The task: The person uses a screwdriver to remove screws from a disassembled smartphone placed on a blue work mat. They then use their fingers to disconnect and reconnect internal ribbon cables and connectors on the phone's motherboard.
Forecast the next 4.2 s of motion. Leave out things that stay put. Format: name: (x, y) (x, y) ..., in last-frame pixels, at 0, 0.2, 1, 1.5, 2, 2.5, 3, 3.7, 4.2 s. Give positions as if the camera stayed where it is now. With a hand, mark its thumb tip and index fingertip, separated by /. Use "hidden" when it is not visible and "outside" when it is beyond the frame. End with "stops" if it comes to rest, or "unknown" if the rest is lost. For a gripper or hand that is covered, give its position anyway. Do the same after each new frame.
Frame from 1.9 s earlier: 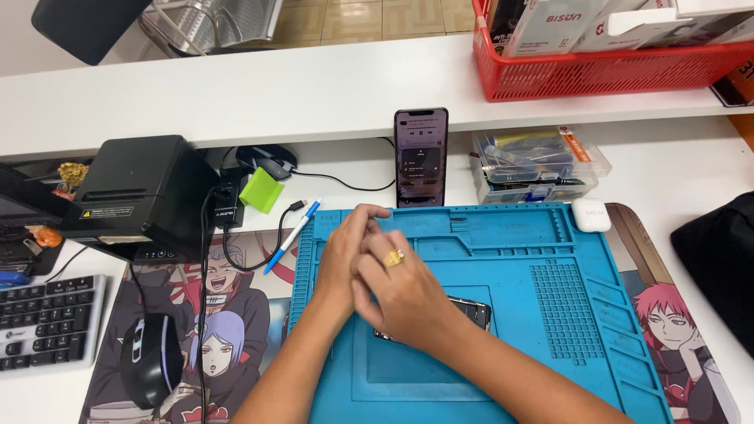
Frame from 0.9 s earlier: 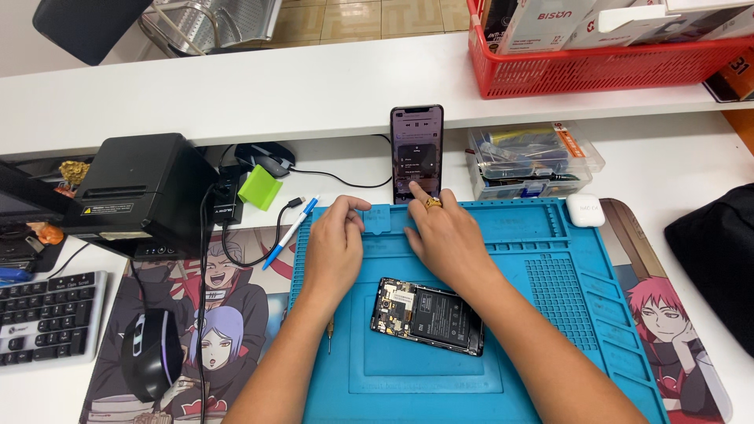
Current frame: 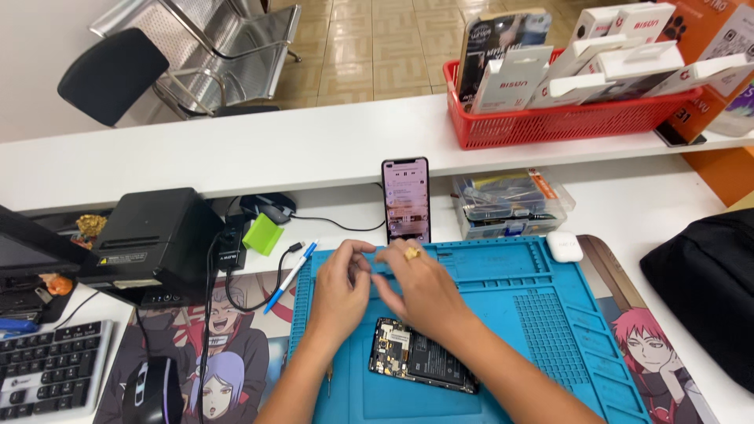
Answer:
left hand: (359, 272)/(373, 251) (376, 277)/(383, 257) (377, 284)/(391, 266) (364, 282)/(384, 262) (361, 280)/(381, 262) (366, 284)/(385, 263) (374, 286)/(388, 264) (368, 280)/(377, 259) (371, 284)/(387, 263)
right hand: (377, 274)/(376, 268) (357, 304)/(356, 297) (333, 343)/(352, 350) (330, 342)/(345, 351) (319, 355)/(342, 365) (327, 350)/(343, 349) (332, 352)/(349, 342) (329, 346)/(344, 351) (333, 345)/(346, 347)

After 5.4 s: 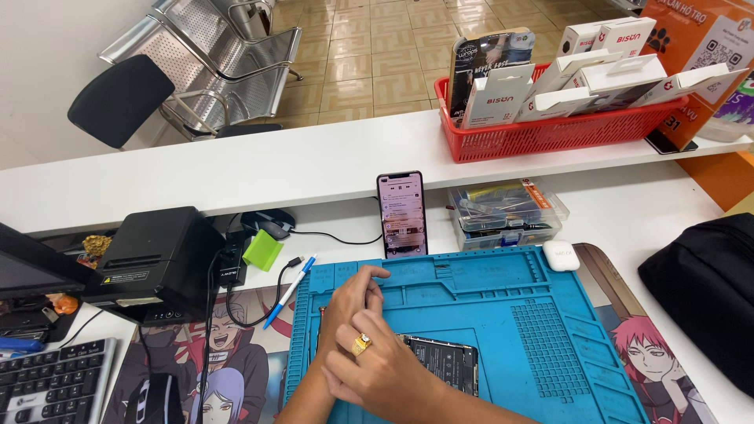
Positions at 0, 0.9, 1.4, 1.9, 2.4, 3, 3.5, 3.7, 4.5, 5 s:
left hand: (373, 294)/(387, 280) (375, 295)/(387, 276) (374, 296)/(384, 272) (375, 294)/(385, 275) (374, 290)/(389, 282) (382, 298)/(392, 298) (373, 291)/(384, 294) (374, 289)/(385, 291) (378, 291)/(391, 295) (377, 296)/(395, 291)
right hand: (329, 353)/(346, 367) (330, 357)/(343, 370) (329, 357)/(343, 371) (331, 360)/(342, 369) (331, 357)/(340, 363) (360, 320)/(350, 320) (386, 286)/(367, 294) (390, 286)/(365, 294) (378, 290)/(356, 302) (381, 296)/(361, 309)

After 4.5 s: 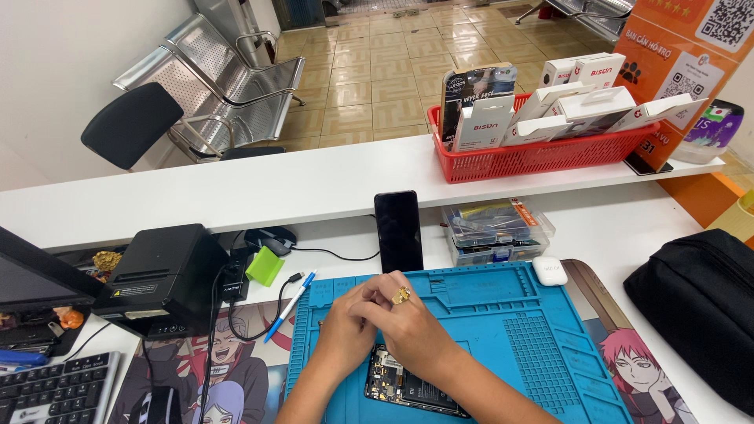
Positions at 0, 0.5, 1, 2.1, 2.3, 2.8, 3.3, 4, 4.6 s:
left hand: (375, 304)/(387, 307) (373, 309)/(391, 304) (370, 303)/(385, 283) (379, 297)/(367, 272) (380, 297)/(368, 272) stops
right hand: (374, 301)/(354, 312) (377, 307)/(358, 320) (376, 308)/(361, 309) (400, 282)/(396, 282) stops

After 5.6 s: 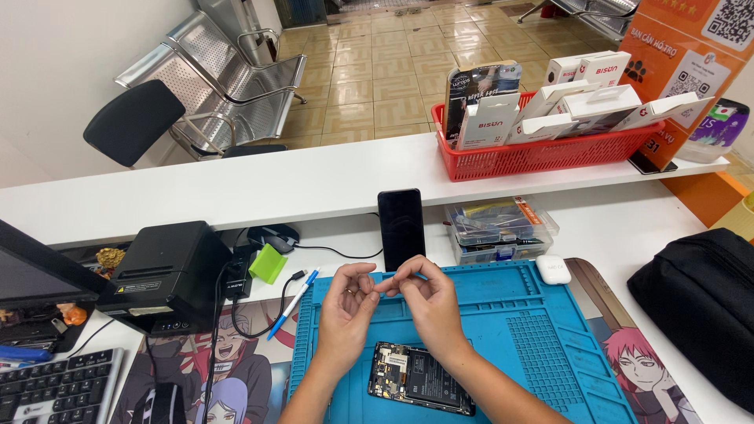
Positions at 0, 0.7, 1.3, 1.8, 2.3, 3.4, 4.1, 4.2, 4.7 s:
left hand: (378, 290)/(375, 269) (368, 292)/(371, 272) (348, 300)/(350, 316) (359, 298)/(361, 308) (362, 295)/(359, 306) (352, 305)/(357, 314) (350, 304)/(348, 324) (349, 305)/(344, 324) (342, 296)/(341, 316)
right hand: (402, 279)/(399, 284) (406, 278)/(401, 281) (406, 276)/(398, 284) (395, 284)/(392, 289) (393, 277)/(400, 297) (404, 283)/(396, 295) (412, 297)/(405, 310) (412, 298)/(406, 310) (401, 303)/(393, 317)

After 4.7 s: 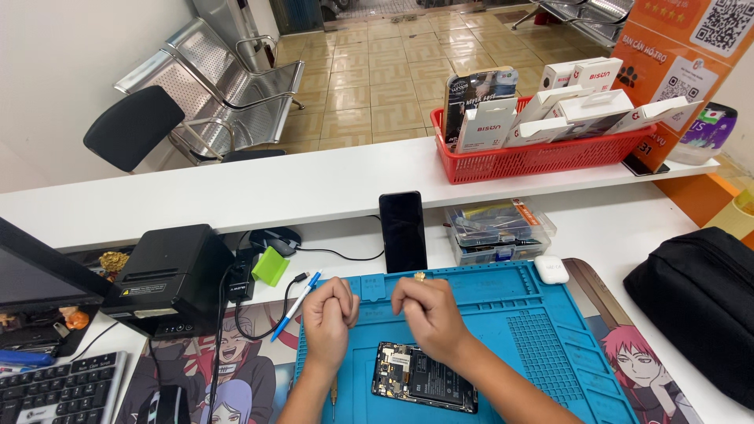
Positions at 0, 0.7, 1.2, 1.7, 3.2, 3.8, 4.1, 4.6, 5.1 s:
brass precision screwdriver: (335, 384) (335, 384) (335, 384) (335, 384) (357, 319) (361, 313) (372, 324) (357, 317) (352, 314)
left hand: (346, 296)/(345, 315) (345, 296)/(351, 311) (348, 296)/(359, 309) (334, 287)/(351, 301) (356, 324)/(350, 330) (366, 319)/(347, 287) (385, 334)/(371, 304) (366, 319)/(337, 297) (358, 315)/(327, 293)
right hand: (405, 301)/(396, 316) (419, 421)/(406, 343) (423, 410)/(410, 349) (438, 411)/(415, 346) (432, 345)/(421, 336) (415, 352)/(408, 341) (408, 356)/(407, 351) (392, 340)/(402, 355) (395, 335)/(392, 345)

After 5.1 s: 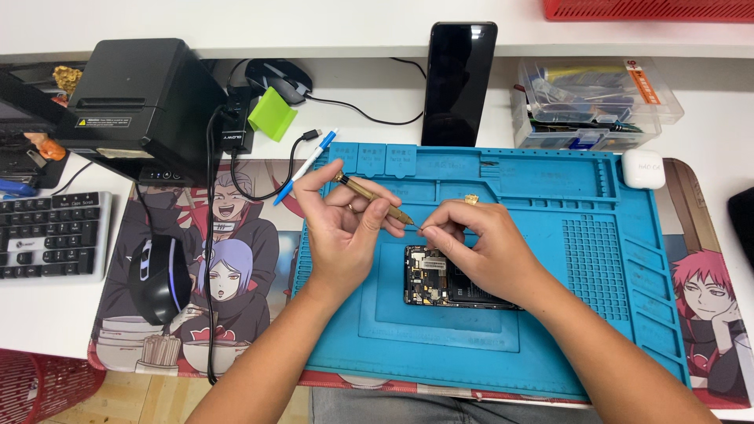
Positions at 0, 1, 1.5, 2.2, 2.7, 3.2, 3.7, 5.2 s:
brass precision screwdriver: (377, 201) (403, 227) (408, 228) (413, 230) (414, 228) (414, 228) (414, 227) (401, 214)
left hand: (382, 199)/(342, 164) (409, 228)/(405, 207) (412, 231)/(417, 211) (416, 236)/(424, 215) (417, 235)/(430, 212) (415, 234)/(430, 208) (417, 236)/(432, 206) (406, 222)/(399, 175)
right hand: (425, 229)/(420, 240) (430, 313)/(437, 245) (433, 313)/(443, 257) (431, 312)/(435, 258) (431, 312)/(434, 257) (430, 313)/(432, 255) (431, 314)/(439, 256) (431, 311)/(429, 248)

